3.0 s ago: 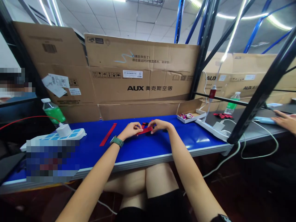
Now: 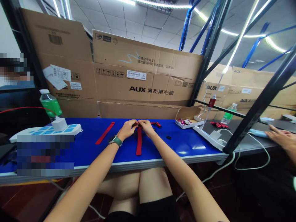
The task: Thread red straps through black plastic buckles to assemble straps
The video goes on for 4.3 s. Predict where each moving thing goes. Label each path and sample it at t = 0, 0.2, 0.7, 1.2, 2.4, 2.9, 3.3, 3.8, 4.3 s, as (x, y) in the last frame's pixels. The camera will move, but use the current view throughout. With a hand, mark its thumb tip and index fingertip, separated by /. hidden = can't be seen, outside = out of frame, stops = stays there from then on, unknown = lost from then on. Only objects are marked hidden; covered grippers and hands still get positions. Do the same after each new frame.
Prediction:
red webbing strap: (139, 139) (141, 139) (132, 134) (131, 135) (139, 128) (145, 137) (143, 139) (143, 138) (140, 131)
black plastic buckle: (138, 123) (137, 124) (136, 122) (135, 122) (134, 121) (134, 122) (132, 137) hidden hidden
black plastic buckle: (146, 136) (146, 136) (146, 136) (146, 136) (146, 136) (146, 136) (146, 136) (145, 131) (143, 119)
left hand: (137, 126)/(139, 126) (136, 125)/(138, 125) (134, 121)/(135, 122) (134, 122)/(135, 122) (132, 121)/(133, 121) (134, 122)/(134, 121) (140, 134)/(140, 131) (141, 137)/(141, 136) (142, 135)/(141, 134)
right hand: (138, 121)/(137, 126) (137, 122)/(138, 125) (137, 123)/(136, 123) (136, 123)/(135, 122) (137, 122)/(137, 120) (136, 124)/(137, 121) (143, 124)/(142, 124) (145, 130)/(145, 131) (144, 120)/(146, 119)

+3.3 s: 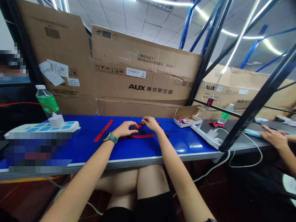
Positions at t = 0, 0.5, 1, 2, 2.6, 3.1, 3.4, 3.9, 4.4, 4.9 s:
red webbing strap: (142, 136) (141, 136) (139, 129) (137, 126) (137, 129) (141, 128) (139, 126) (137, 120) stops
black plastic buckle: (143, 132) (143, 128) (142, 117) (139, 125) (138, 127) (138, 131) hidden hidden hidden hidden
left hand: (138, 131)/(139, 129) (140, 135)/(139, 134) (140, 133)/(139, 132) (138, 125)/(138, 122) (140, 131)/(137, 128) (135, 135)/(136, 130) (135, 129)/(137, 128) (134, 122)/(134, 123) (134, 121)/(134, 122) (135, 120)/(135, 121)
right hand: (142, 122)/(141, 122) (144, 128)/(143, 129) (143, 118)/(145, 117) (139, 126)/(140, 126) (138, 129)/(139, 127) (147, 122)/(146, 119) (143, 119)/(143, 114) (139, 120)/(138, 119) (137, 121)/(136, 121) (137, 119)/(137, 118)

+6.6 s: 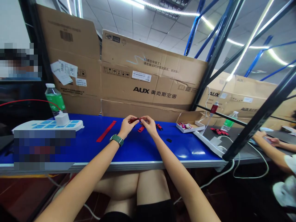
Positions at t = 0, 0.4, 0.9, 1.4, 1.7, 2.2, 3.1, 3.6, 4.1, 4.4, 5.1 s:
red webbing strap: (139, 120) (140, 122) (141, 123) (140, 125) (139, 128) (141, 125) (139, 128) stops
red webbing strap: (106, 131) (106, 131) (106, 131) (106, 131) (106, 131) (106, 131) (106, 131) (104, 134) (119, 126) (124, 135) (137, 142)
black plastic buckle: (169, 140) (169, 140) (169, 140) (169, 140) (169, 140) (169, 140) (169, 140) (167, 137) (165, 134) (155, 117) (139, 123)
left hand: (139, 121)/(137, 120) (141, 123)/(139, 122) (141, 124)/(140, 122) (139, 123)/(141, 124) (139, 126)/(139, 127) (138, 123)/(138, 123) (133, 128)/(136, 127) (122, 127)/(121, 122) (118, 129)/(115, 129) (125, 122)/(124, 121) (138, 124)/(138, 124)
right hand: (141, 120)/(141, 119) (142, 121)/(141, 122) (141, 121)/(143, 123) (141, 123)/(142, 121) (141, 125)/(139, 122) (143, 122)/(142, 119) (153, 123)/(151, 122) (160, 131)/(159, 128) (164, 137)/(163, 134) (153, 118)/(154, 117) (144, 124)/(143, 124)

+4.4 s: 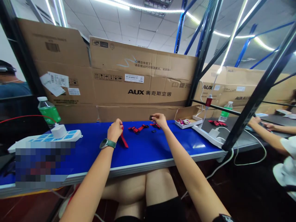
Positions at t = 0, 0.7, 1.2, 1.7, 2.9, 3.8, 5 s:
red webbing strap: (123, 139) (137, 145) (137, 138) (139, 125) (141, 138) (133, 139) (133, 139)
black plastic buckle: (152, 117) (137, 125) (130, 123) (133, 125) (138, 127) stops
left hand: (123, 126)/(122, 125) (136, 126)/(136, 126) (130, 124)/(130, 123) (133, 126)/(132, 125) (136, 128)/(139, 129) (135, 126)/(137, 125) (136, 126)/(138, 125)
right hand: (151, 118)/(151, 117) (142, 126)/(141, 126) (137, 141)/(137, 141) (140, 126)/(140, 130) (139, 125)/(139, 125) (140, 126)/(139, 127) (139, 126)/(139, 128)

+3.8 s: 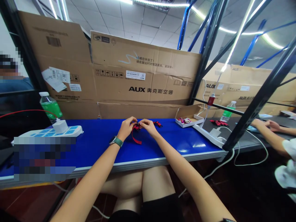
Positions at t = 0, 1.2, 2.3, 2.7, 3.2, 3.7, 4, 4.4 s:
red webbing strap: (133, 136) (133, 136) (137, 138) (145, 134) (145, 130) (146, 136) (134, 129) (147, 137)
left hand: (135, 123)/(137, 122) (137, 123)/(139, 122) (135, 122)/(137, 122) (133, 121)/(135, 121) (133, 122)/(135, 122) (131, 123)/(134, 124) (129, 127)/(130, 129) (142, 137)/(142, 136)
right hand: (140, 124)/(140, 124) (139, 124)/(140, 125) (140, 125)/(141, 121) (141, 123)/(141, 121) (140, 124)/(139, 126) (139, 126)/(138, 125) (134, 133)/(134, 130) (154, 127)/(151, 126)

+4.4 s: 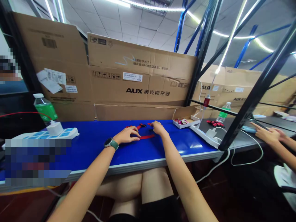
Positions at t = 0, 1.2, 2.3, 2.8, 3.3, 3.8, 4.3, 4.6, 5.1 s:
red webbing strap: (144, 138) (136, 128) (137, 129) (139, 129) (138, 127) (138, 127) (135, 126) stops
black plastic buckle: (151, 129) (140, 124) (138, 129) hidden hidden hidden hidden hidden hidden
left hand: (139, 138)/(139, 137) (137, 128)/(137, 125) (139, 134)/(138, 131) (138, 138)/(138, 125) (134, 133)/(135, 132) (133, 127)/(134, 127) (132, 126)/(134, 126) stops
right hand: (151, 128)/(148, 126) (142, 125)/(143, 125) (138, 130)/(140, 132) (145, 124)/(146, 126) (143, 124)/(145, 124) (140, 124)/(140, 124) (137, 126)/(136, 125) stops

